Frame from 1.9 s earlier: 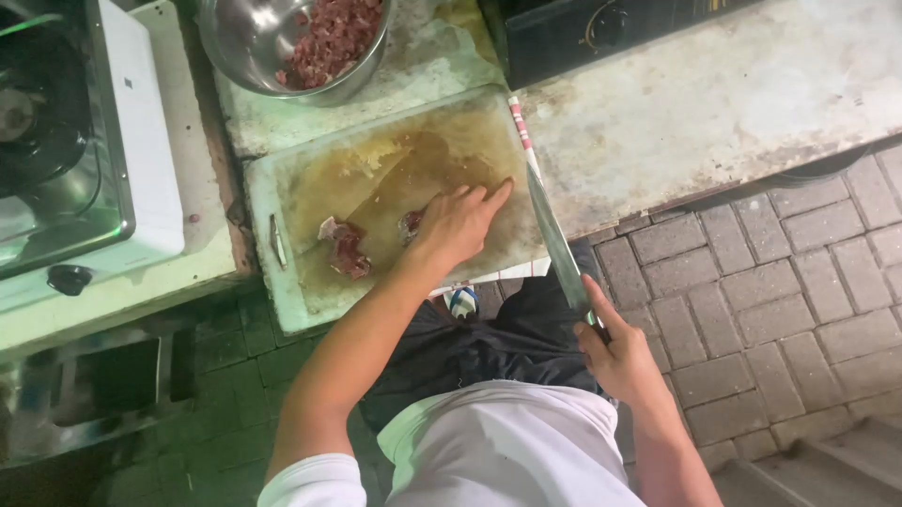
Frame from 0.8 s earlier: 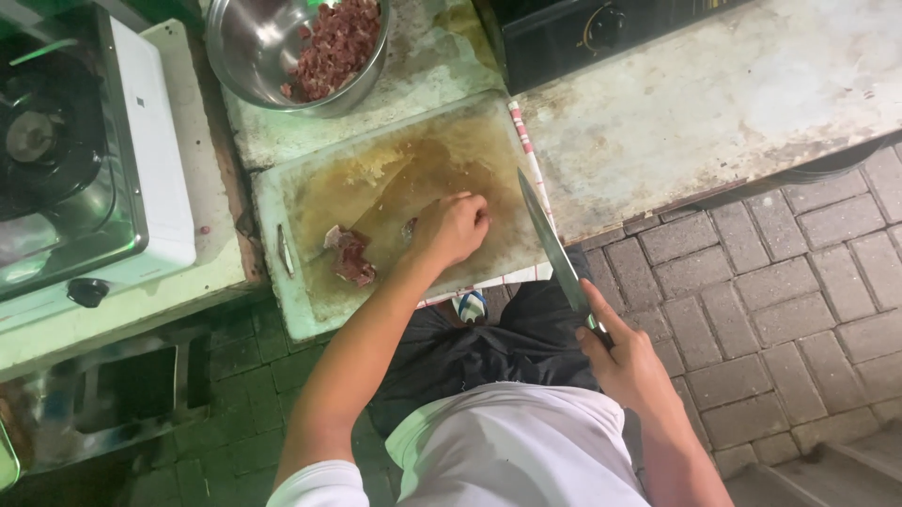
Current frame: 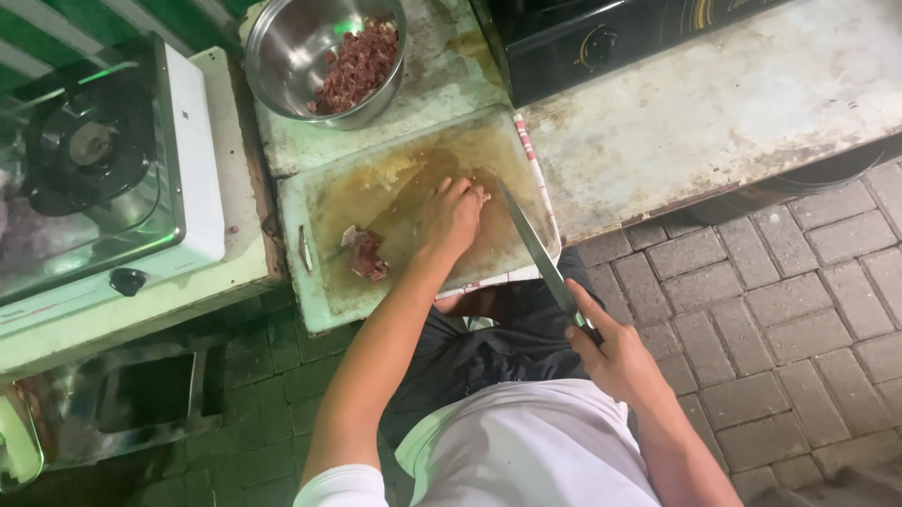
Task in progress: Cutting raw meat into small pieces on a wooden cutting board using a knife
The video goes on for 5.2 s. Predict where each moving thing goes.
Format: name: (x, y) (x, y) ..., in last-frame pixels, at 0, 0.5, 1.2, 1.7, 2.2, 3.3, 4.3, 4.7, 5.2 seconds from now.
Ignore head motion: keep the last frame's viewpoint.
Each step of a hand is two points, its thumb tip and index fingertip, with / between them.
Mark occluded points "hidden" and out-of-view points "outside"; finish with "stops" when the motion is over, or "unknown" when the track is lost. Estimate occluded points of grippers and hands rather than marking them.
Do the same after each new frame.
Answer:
large kitchen knife: (545, 263) (556, 274) (535, 258) (524, 265) (516, 254) (554, 215) (584, 274) (543, 260) (544, 268)
oblong chunk of raw meat: (474, 196) (472, 197) (435, 225) (447, 224) (438, 224) hidden (437, 229) stops
small fatty meat scrap: hidden hidden (486, 198) (486, 198) (486, 198) (486, 211) (299, 89) hidden hidden
left hand: (484, 198)/(479, 196) (474, 201)/(470, 182) (486, 233)/(497, 226) (483, 225)/(485, 219) (479, 216)/(482, 213) (486, 215)/(489, 206) (312, 86)/(320, 91) (423, 250)/(415, 220) (445, 232)/(442, 227)
right hand: (577, 333)/(571, 286) (583, 350)/(584, 301) (562, 327)/(557, 280) (555, 330)/(545, 283) (546, 317)/(536, 270) (577, 280)/(577, 234) (599, 339)/(605, 291) (571, 328)/(569, 283) (573, 333)/(572, 287)

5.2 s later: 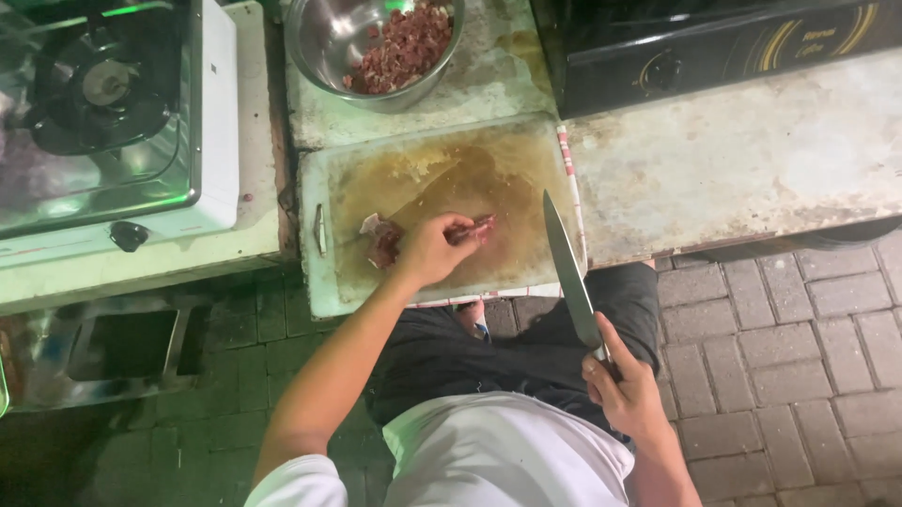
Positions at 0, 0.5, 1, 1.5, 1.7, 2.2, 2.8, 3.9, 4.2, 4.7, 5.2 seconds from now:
large kitchen knife: (575, 292) (571, 277) (541, 266) (532, 262) (531, 259) (507, 203) (533, 265) (517, 251) (523, 260) (479, 199) (504, 222)
oblong chunk of raw meat: (468, 231) (484, 225) (489, 232) (490, 237) (489, 234) (486, 236) (485, 235) (476, 242) (477, 247) (476, 247) (467, 230)
left hand: (480, 239)/(476, 231) (476, 239)/(480, 200) (504, 232)/(499, 220) (506, 225)/(505, 220) (503, 221)/(505, 218) (507, 232)/(505, 217) (500, 227)/(501, 223) (493, 233)/(494, 232) (487, 231)/(492, 231) (489, 240)/(483, 242) (482, 239)/(488, 239)
right hand: (595, 364)/(601, 316) (590, 350)/(596, 303) (559, 339)/(562, 292) (554, 337)/(550, 290) (550, 327)/(546, 279) (531, 266)/(528, 218) (559, 333)/(553, 285) (542, 310)/(535, 265) (556, 328)/(544, 282) (507, 260)/(495, 220) (533, 279)/(525, 236)

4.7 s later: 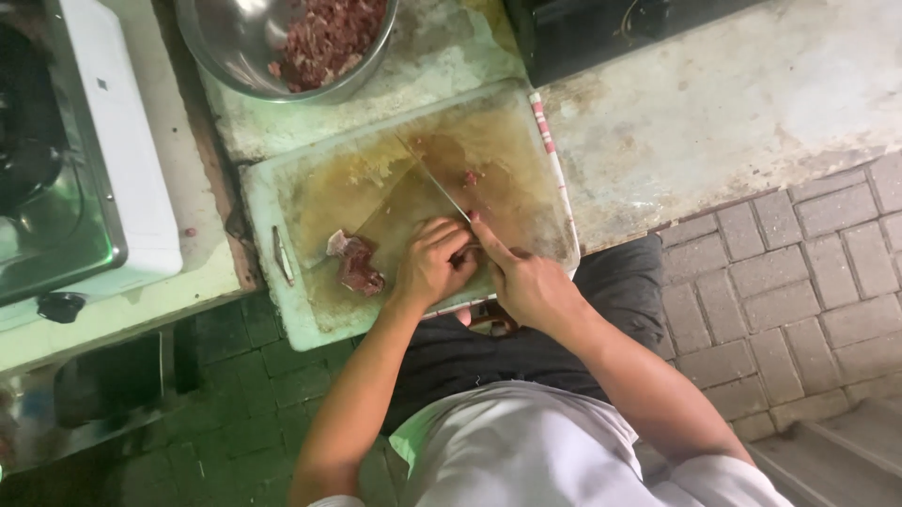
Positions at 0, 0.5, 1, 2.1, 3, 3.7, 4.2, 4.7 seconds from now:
large kitchen knife: (454, 203) (486, 231) (500, 264) (508, 222) (500, 266) (443, 217) (491, 205) (504, 261)
oblong chunk of raw meat: (458, 255) (446, 243) (448, 254) (445, 244) (453, 254) (439, 264) (465, 255) (467, 255)
left hand: (472, 248)/(466, 253) (464, 251)/(471, 251) (466, 244)/(463, 240) (450, 234)/(443, 224) (467, 257)/(458, 242) (458, 260)/(446, 251) (466, 245)/(449, 238) (472, 254)/(470, 247)
right hand: (495, 267)/(475, 223) (526, 291)/(512, 243) (555, 321)/(528, 278) (544, 289)/(534, 237) (535, 319)/(517, 271) (490, 272)/(470, 230) (525, 270)/(514, 215) (543, 314)/(525, 273)

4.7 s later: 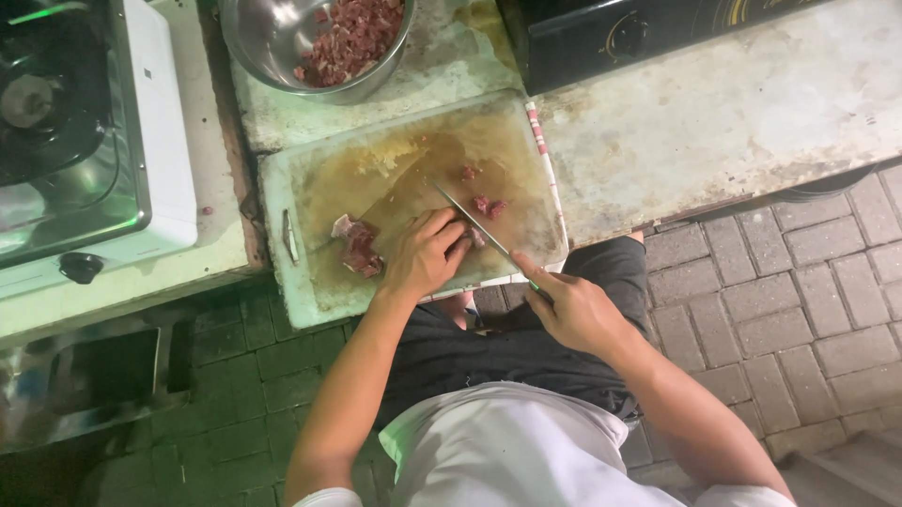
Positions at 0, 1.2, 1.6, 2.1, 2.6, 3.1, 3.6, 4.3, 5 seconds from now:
large kitchen knife: (496, 244) (486, 221) (492, 198) (532, 186) (539, 223) (510, 266) (498, 263) (511, 211) (539, 223)
oblong chunk of raw meat: (462, 239) (422, 258) (437, 237) (457, 226) (474, 235) (443, 235) (433, 215) (436, 223) (441, 231)
left hand: (467, 239)/(465, 232) (444, 237)/(443, 236) (465, 230)/(460, 201) (482, 221)/(483, 205) (474, 244)/(484, 225) (467, 255)/(463, 234) (470, 240)/(473, 240) (469, 226)/(474, 212) (496, 214)/(490, 209)
right hand: (531, 295)/(515, 255) (520, 272)/(509, 234) (530, 249)/(516, 203) (564, 246)/(557, 198) (572, 287)/(567, 242) (541, 334)/(536, 286) (538, 336)/(525, 287) (539, 270)/(533, 227) (558, 273)/(556, 227)

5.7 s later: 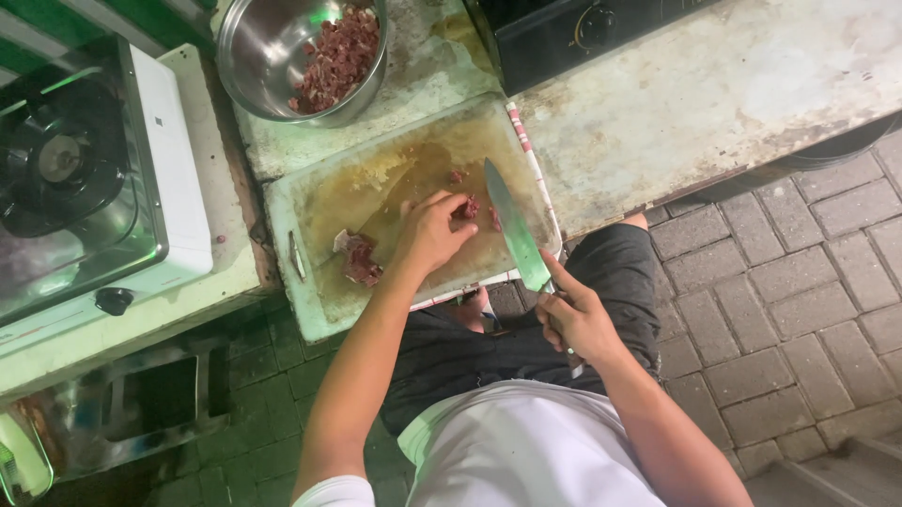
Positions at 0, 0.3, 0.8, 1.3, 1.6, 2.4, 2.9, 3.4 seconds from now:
large kitchen knife: (524, 253) (506, 250) (531, 237) (524, 233) (516, 243) (548, 239) (561, 253) (553, 256)
handful of diced meat: (465, 210) (469, 209) (444, 187) (467, 201) (470, 203) (457, 170) (257, 16) hidden
left hand: (472, 227)/(467, 202) (480, 228)/(471, 205) (455, 188)/(449, 180) (475, 208)/(477, 195) (486, 216)/(478, 198) (468, 174)/(467, 165) (296, 5)/outside (278, 57)/(270, 64)
right hand: (546, 298)/(540, 252) (520, 293)/(516, 247) (553, 296)/(550, 248) (550, 285)/(544, 237) (540, 291)/(533, 247) (567, 299)/(567, 249) (579, 310)/(586, 261) (573, 314)/(578, 265)

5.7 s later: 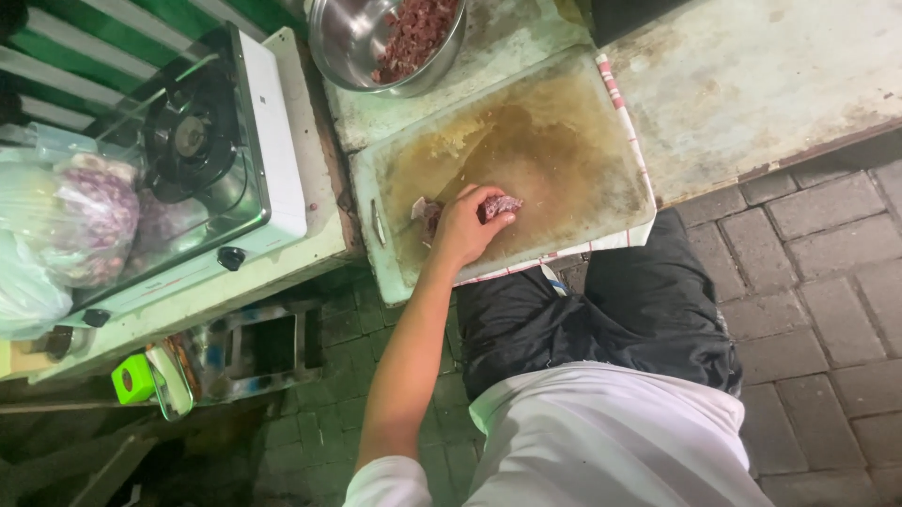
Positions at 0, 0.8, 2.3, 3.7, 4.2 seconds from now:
large kitchen knife: hidden (601, 214) (581, 226) (545, 182) (543, 184)
oblong chunk of raw meat: (498, 208) (527, 208) stops
left hand: (511, 220)/(502, 196) (535, 216)/(516, 191) (548, 205)/(542, 193) (549, 190)/(545, 184) (551, 191)/(547, 186)
right hand: outside/(900, 338) (631, 271)/(626, 229) (623, 304)/(612, 257) (569, 241)/(559, 197) (568, 245)/(557, 200)

